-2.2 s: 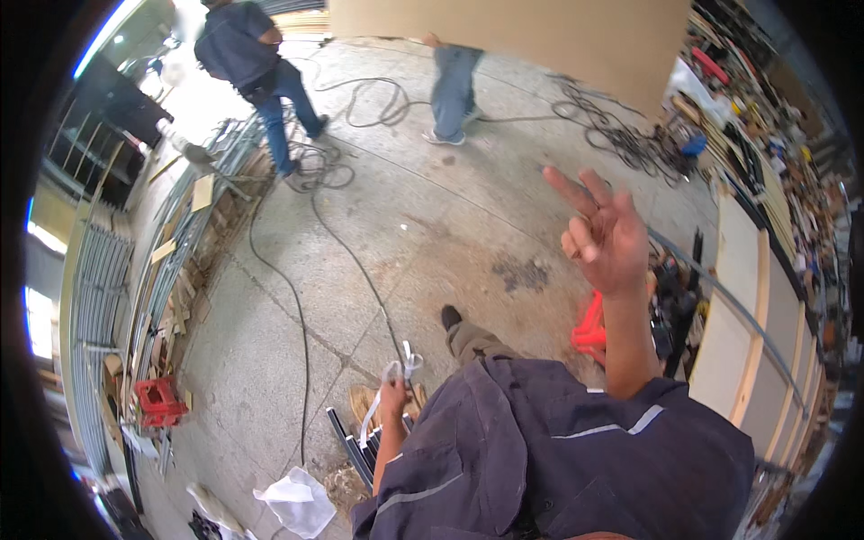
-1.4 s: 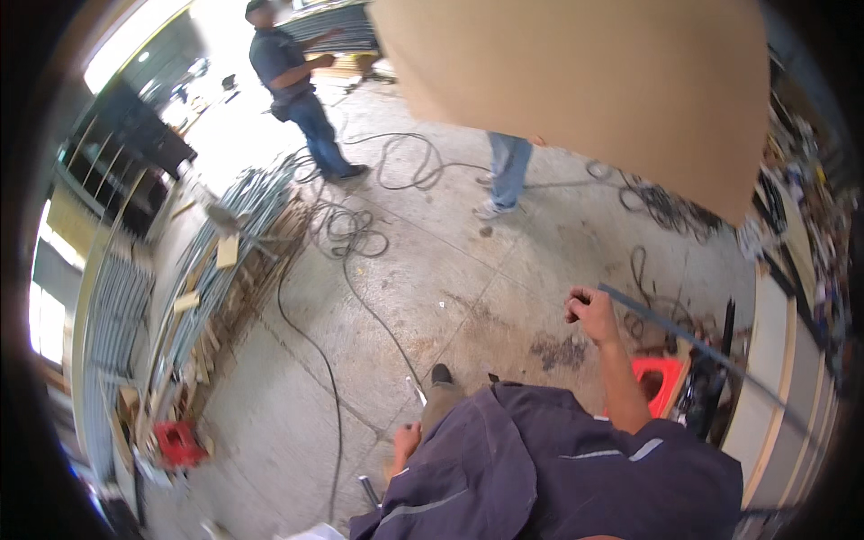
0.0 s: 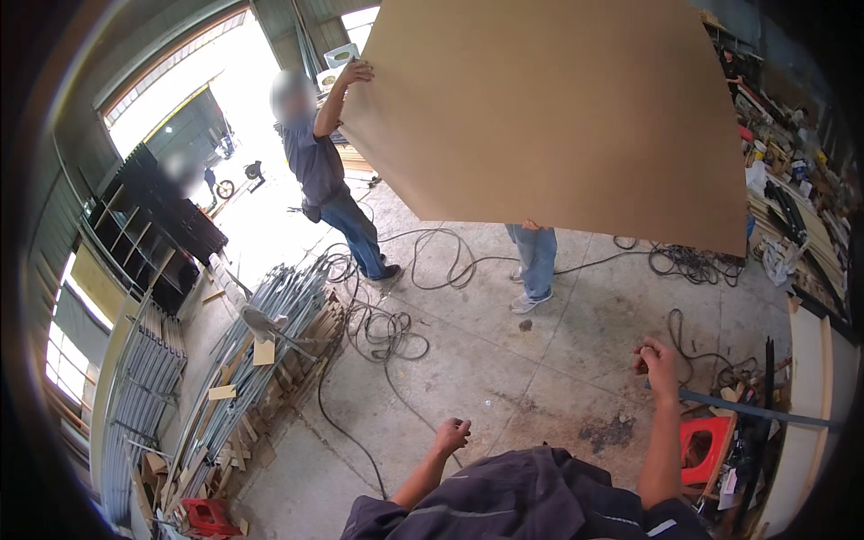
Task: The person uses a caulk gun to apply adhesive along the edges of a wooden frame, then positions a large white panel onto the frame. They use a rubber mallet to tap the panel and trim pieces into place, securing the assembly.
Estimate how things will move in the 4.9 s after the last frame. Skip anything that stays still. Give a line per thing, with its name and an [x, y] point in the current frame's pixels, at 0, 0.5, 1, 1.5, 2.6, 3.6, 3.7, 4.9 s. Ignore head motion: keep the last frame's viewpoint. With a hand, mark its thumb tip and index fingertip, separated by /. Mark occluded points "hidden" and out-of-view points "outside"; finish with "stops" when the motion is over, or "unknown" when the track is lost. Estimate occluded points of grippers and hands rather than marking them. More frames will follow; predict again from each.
large white panel with brown back: [547, 101] [547, 101] [547, 101] [547, 101] [615, 227] [605, 277] [599, 270] [649, 375]
left hand: [468, 422]/[464, 428] [481, 419]/[479, 421] [523, 399]/[522, 394] [638, 285]/[632, 264] [518, 260]/[531, 253] [588, 408]/[595, 408] [495, 347]/[505, 343] [388, 420]/[393, 417]
right hand: [645, 348]/[637, 351] [656, 378]/[650, 378] [650, 459]/[642, 459] [665, 464]/[660, 460] [688, 471]/[683, 467] [673, 462]/[665, 446] [684, 471]/[681, 456] [680, 521]/[679, 509]

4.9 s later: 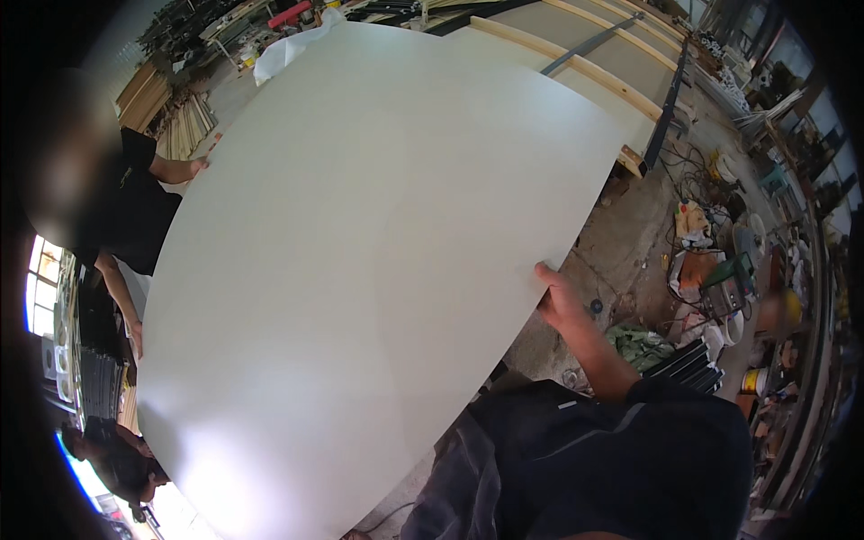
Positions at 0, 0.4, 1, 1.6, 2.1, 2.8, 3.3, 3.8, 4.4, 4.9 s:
large white panel with brown back: [344, 256] [406, 267] [373, 304] [378, 297] [393, 280] [401, 278] [402, 274] [402, 276] [411, 266] [406, 258]
left hand: [338, 503]/[341, 495] [348, 497]/[350, 489] [331, 509]/[333, 497] [355, 501]/[341, 497] [344, 502]/[330, 499] [350, 504]/[336, 502] [349, 508]/[335, 506] [346, 502]/[341, 497] [362, 504]/[354, 500] [361, 497]/[363, 485]
right hand: [534, 262]/[522, 257] [577, 263]/[567, 259] [572, 265]/[563, 261] [576, 250]/[567, 247] [562, 261]/[556, 255] [567, 259]/[561, 254] [568, 260]/[561, 257] [568, 260]/[562, 258] [575, 272]/[565, 271] [457, 419]/[440, 414]

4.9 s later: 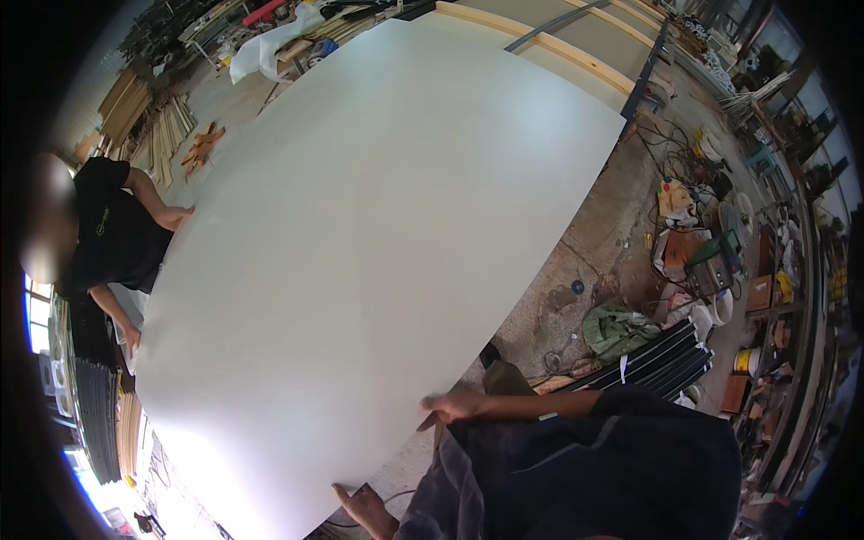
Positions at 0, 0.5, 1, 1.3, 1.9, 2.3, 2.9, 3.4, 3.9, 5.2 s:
large white panel with brown back: [365, 243] [376, 237] [384, 230] [351, 269] [396, 195] [442, 155] [530, 83] [549, 57] [559, 39] [602, 25]
left hand: [335, 486]/[338, 475] [322, 504]/[322, 498] [382, 464]/[379, 455] [418, 443]/[425, 440] [306, 461]/[322, 454] [339, 397]/[363, 387] [482, 204]/[490, 207] [494, 183]/[491, 183] [542, 138]/[540, 137] [598, 68]/[589, 70]
right hand: [418, 405]/[404, 401] [471, 353]/[460, 342] [451, 380]/[446, 380] [476, 349]/[463, 346] [532, 269]/[524, 262] [558, 233]/[541, 232] [603, 293]/[593, 303] [614, 154]/[603, 164] [621, 155]/[611, 160] [616, 142]/[609, 156]

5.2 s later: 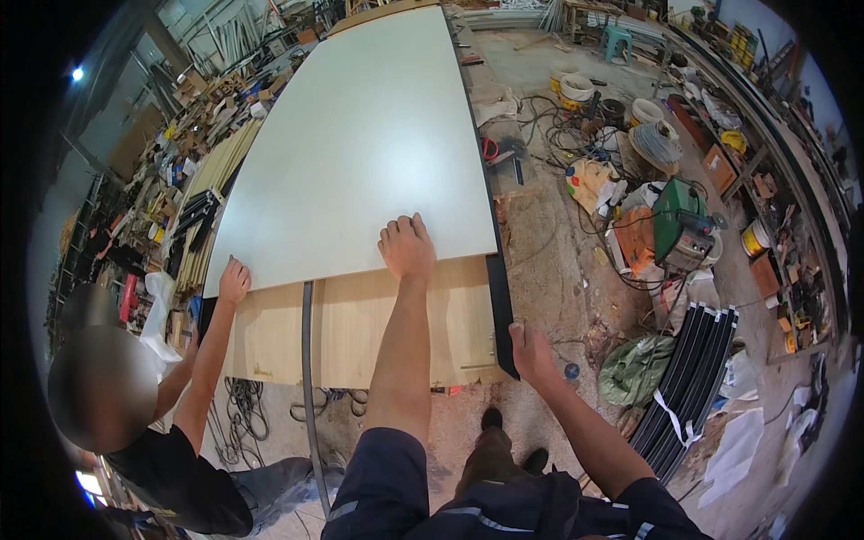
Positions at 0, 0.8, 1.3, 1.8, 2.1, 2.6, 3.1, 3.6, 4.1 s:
large white panel with brown back: [371, 142] [374, 132] [372, 140] [369, 120] [370, 118] [373, 123] [350, 139] [362, 125] [361, 124]
left hand: [416, 218]/[409, 226] [413, 179]/[406, 188] [412, 178]/[408, 186] [417, 174]/[410, 183] [417, 174]/[410, 186] [421, 175]/[413, 187] [389, 182]/[383, 195] [338, 192]/[338, 206] [339, 191]/[337, 206]
right hand: [513, 327]/[516, 341] [510, 336]/[510, 351] [512, 334]/[513, 349] [514, 321]/[514, 338] [511, 321]/[510, 335] [515, 322]/[516, 338] [522, 309]/[524, 325] [523, 303]/[523, 319] [518, 296]/[518, 314]

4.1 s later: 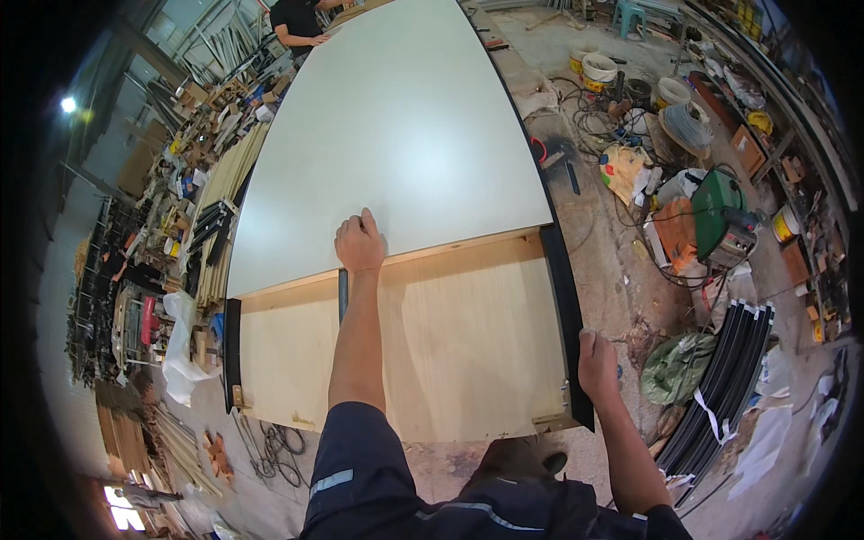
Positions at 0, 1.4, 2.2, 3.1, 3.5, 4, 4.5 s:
large white panel with brown back: [385, 128] [378, 140] [390, 157] [405, 140] [399, 133] [408, 145] [413, 126]
left hand: [366, 211]/[365, 227] [378, 207]/[377, 225] [382, 200]/[378, 211] [379, 199]/[372, 210] [375, 202]/[367, 211] [372, 199]/[364, 205] [369, 202]/[358, 211]
right hand: [585, 330]/[583, 346] [593, 331]/[595, 343] [592, 325]/[593, 343] [586, 341]/[584, 357] [583, 343]/[583, 358] [584, 341]/[583, 358] [606, 386]/[603, 398]

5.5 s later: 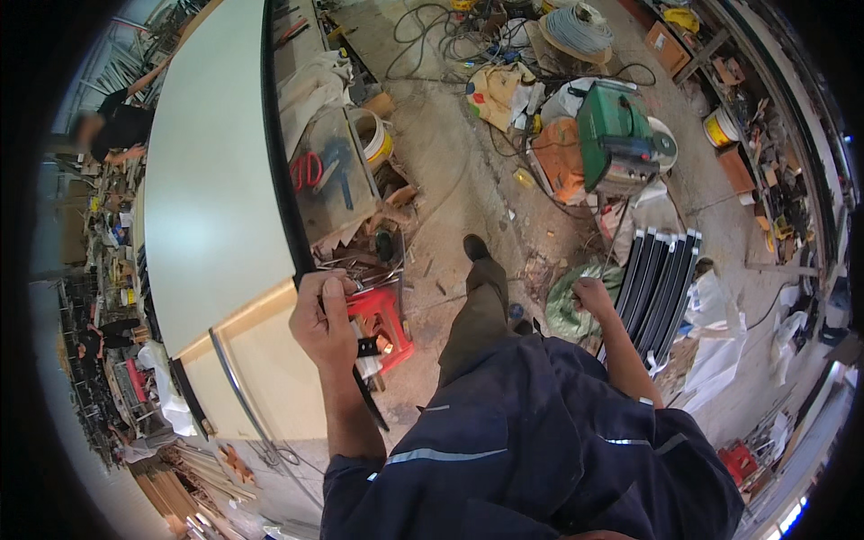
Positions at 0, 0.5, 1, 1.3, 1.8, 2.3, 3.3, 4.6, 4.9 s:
right hand: [576, 293]/[579, 300] [606, 224]/[607, 231] [538, 52]/[540, 54] outside outside outside outside outside outside

